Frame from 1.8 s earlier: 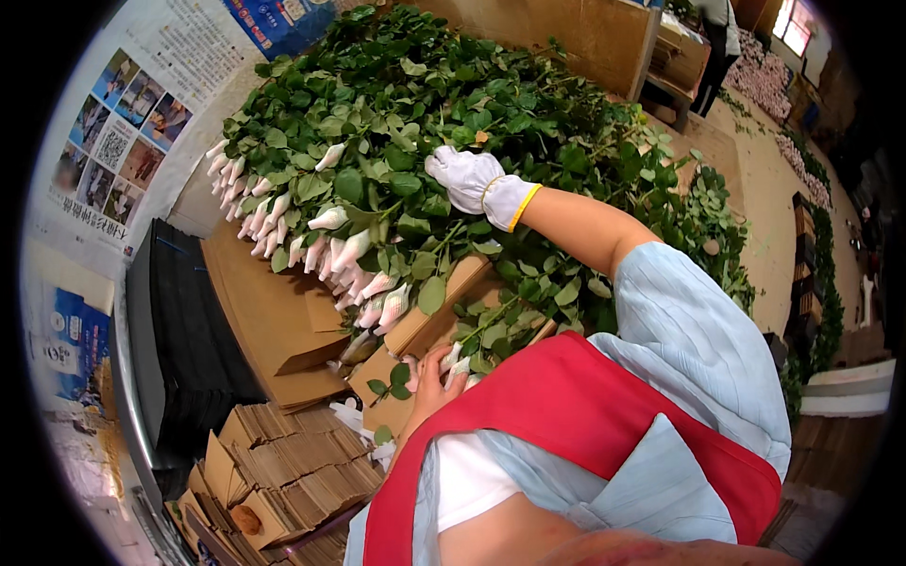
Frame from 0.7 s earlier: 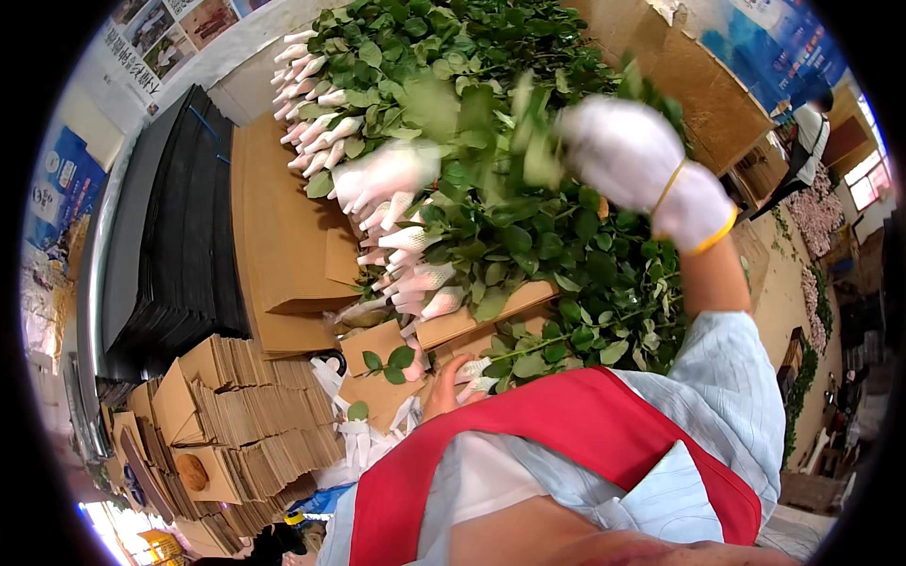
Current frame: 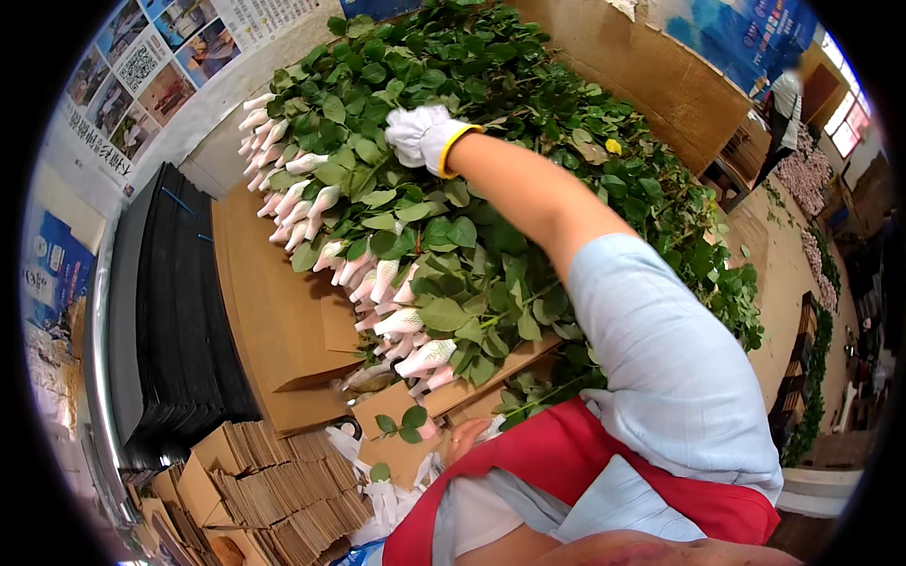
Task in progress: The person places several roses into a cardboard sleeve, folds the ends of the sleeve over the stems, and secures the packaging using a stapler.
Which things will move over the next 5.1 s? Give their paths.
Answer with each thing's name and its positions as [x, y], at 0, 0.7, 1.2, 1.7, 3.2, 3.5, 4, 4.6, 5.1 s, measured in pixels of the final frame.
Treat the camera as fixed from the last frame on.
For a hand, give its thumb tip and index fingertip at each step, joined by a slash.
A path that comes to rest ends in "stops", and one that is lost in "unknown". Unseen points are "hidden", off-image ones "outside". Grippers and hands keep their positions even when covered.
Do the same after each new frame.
pale pink rose with leafy stem: [375, 147] [508, 218] hidden hidden hidden hidden hidden hidden hidden
pale pink rose with leafy stem: hidden hidden [364, 160] [376, 128] [365, 44] [480, 15] hidden hidden hidden
pale pink rose with leafy stem: hidden hidden hidden hidden hidden hidden [438, 180] [447, 155] [552, 289]
right hand: [406, 150]/[404, 141] [538, 208]/[540, 206] [492, 224]/[487, 207] [430, 126]/[439, 108] [437, 11]/[417, 4] outside outside [466, 127]/[472, 120] [627, 210]/[610, 187]

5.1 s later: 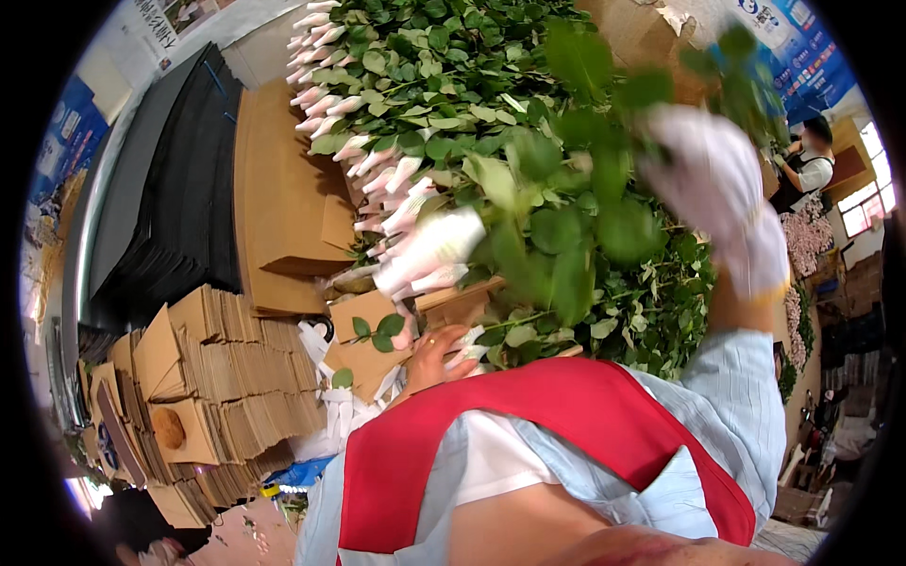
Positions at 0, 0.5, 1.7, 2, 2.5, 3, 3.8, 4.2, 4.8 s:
pale pink rose with leafy stem: [573, 184] [529, 316] [529, 316] [529, 316] hidden hidden hidden hidden hidden
pale pink rose with leafy stem: hidden hidden [399, 23] [604, 114] [521, 314] [502, 350] [502, 350] [502, 350] [490, 276]
white foam bud nets: hidden hidden hidden hidden hidden [462, 354] [439, 382] [413, 369] [370, 408]
left hand: [472, 364]/[463, 330] [478, 364]/[473, 334] [469, 365]/[459, 329] [469, 341]/[460, 307] [468, 335]/[463, 296] [462, 314]/[446, 322] [427, 386]/[416, 388] [394, 392]/[386, 365] [480, 376]/[478, 341]
right hand: [641, 154]/[631, 131] [530, 127]/[541, 129] [448, 29]/[443, 26] [674, 137]/[648, 111] [510, 331]/[514, 312] [522, 350]/[486, 317] [516, 349]/[486, 314] [516, 350]/[487, 317] [505, 301]/[495, 292]

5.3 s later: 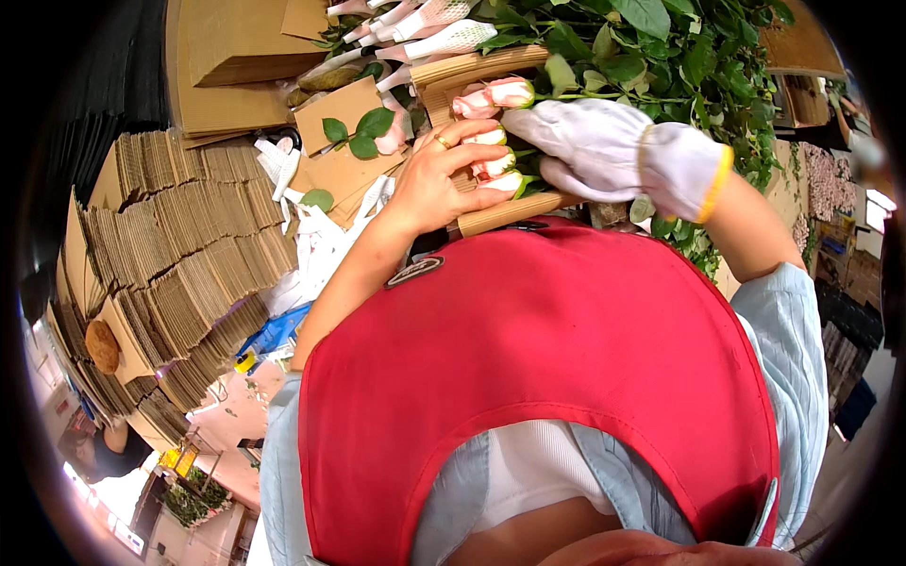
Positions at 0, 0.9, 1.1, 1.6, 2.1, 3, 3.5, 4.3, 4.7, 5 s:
corrugated cardboard sleeve: [498, 146] [498, 146] [498, 146] [498, 146] [498, 146] [498, 146] [498, 146] [531, 154] [519, 141] [537, 153]
flat cardboard divider: [340, 116] [340, 116] [340, 116] [340, 116] [340, 116] [281, 80] [525, 127] [487, 124] [474, 115] [481, 116]
pale pink rose with leafy stem: [527, 95] [528, 111] [605, 30] [491, 91] [488, 89] [496, 94] hidden hidden hidden hidden
green three-leaf sprig: [358, 133] [358, 133] [358, 133] [358, 133] [358, 133] [305, 122] hidden hidden hidden hidden
left hand: [499, 193]/[501, 160] [494, 155]/[495, 126] [491, 145]/[489, 120] [496, 152]/[490, 116] [483, 144]/[481, 102] [283, 126]/[280, 119] [353, 254]/[357, 222] [488, 183]/[508, 133] [486, 161]/[500, 127] [487, 163]/[485, 144]
right hand: [541, 154]/[536, 136] [537, 111]/[540, 96] [554, 64]/[561, 54] [516, 98]/[508, 76] [540, 103]/[525, 77] [596, 164]/[582, 92] [547, 129]/[562, 136] [512, 62]/[539, 39] [552, 66]/[538, 40] [563, 83]/[558, 67]

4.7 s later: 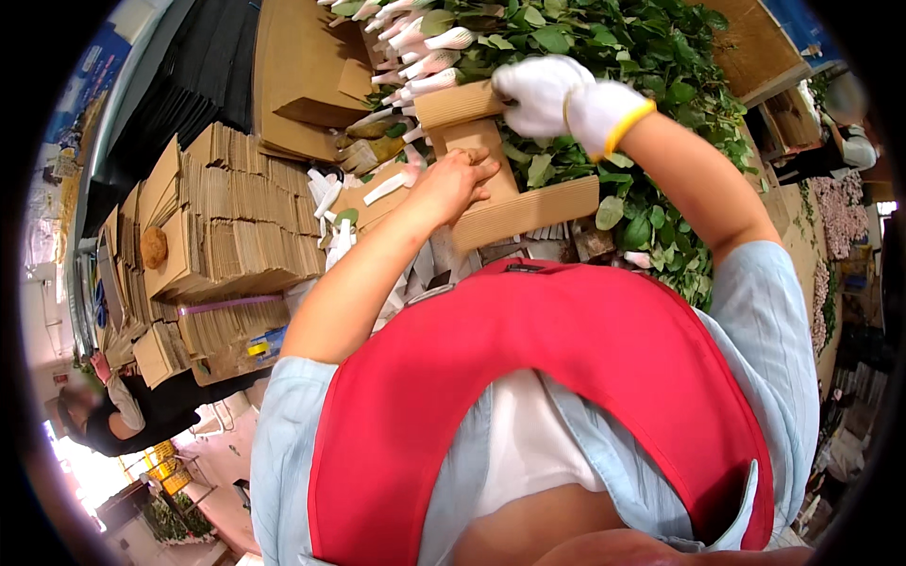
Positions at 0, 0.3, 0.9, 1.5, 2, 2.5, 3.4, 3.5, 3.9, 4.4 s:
corrugated cardboard sleeve: [498, 163] [500, 156] [504, 184] [503, 168] [518, 164] [498, 161] stops
flat cardboard divider: [476, 158] [480, 158] [495, 192] hidden hidden hidden hidden hidden hidden hidden
gray stapler: hidden hidden hidden hidden hidden hidden [384, 234] [434, 207] [425, 204] [440, 190]
left hand: [484, 193]/[495, 167] [484, 194]/[483, 179] [483, 193]/[495, 158] [434, 179]/[476, 151] [491, 180]/[502, 147] [432, 197]/[427, 186] [401, 277]/[392, 238] [413, 252]/[420, 194] [405, 243]/[422, 186] [438, 224]/[428, 177]
right hand: [524, 110]/[515, 94] [525, 115]/[520, 104] [529, 170]/[523, 162] [489, 170]/[502, 158] [636, 137]/[637, 118] [473, 178]/[464, 132] [474, 161]/[478, 142] [473, 159]/[476, 139] [473, 154]/[474, 138] [486, 140]/[476, 134]

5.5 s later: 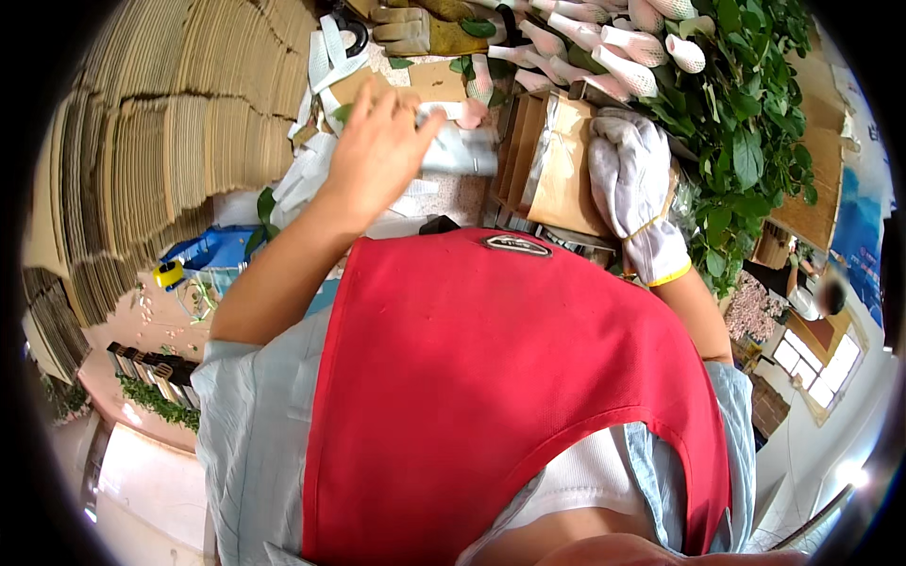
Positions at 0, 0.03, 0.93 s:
gray stapler: [446, 149] [443, 128] [447, 85]
left hand: [406, 132]/[441, 106] [400, 113]/[436, 85] [420, 91]/[435, 68]
right hand: [600, 145]/[599, 129] [598, 147]/[598, 130] [576, 135]/[571, 126]

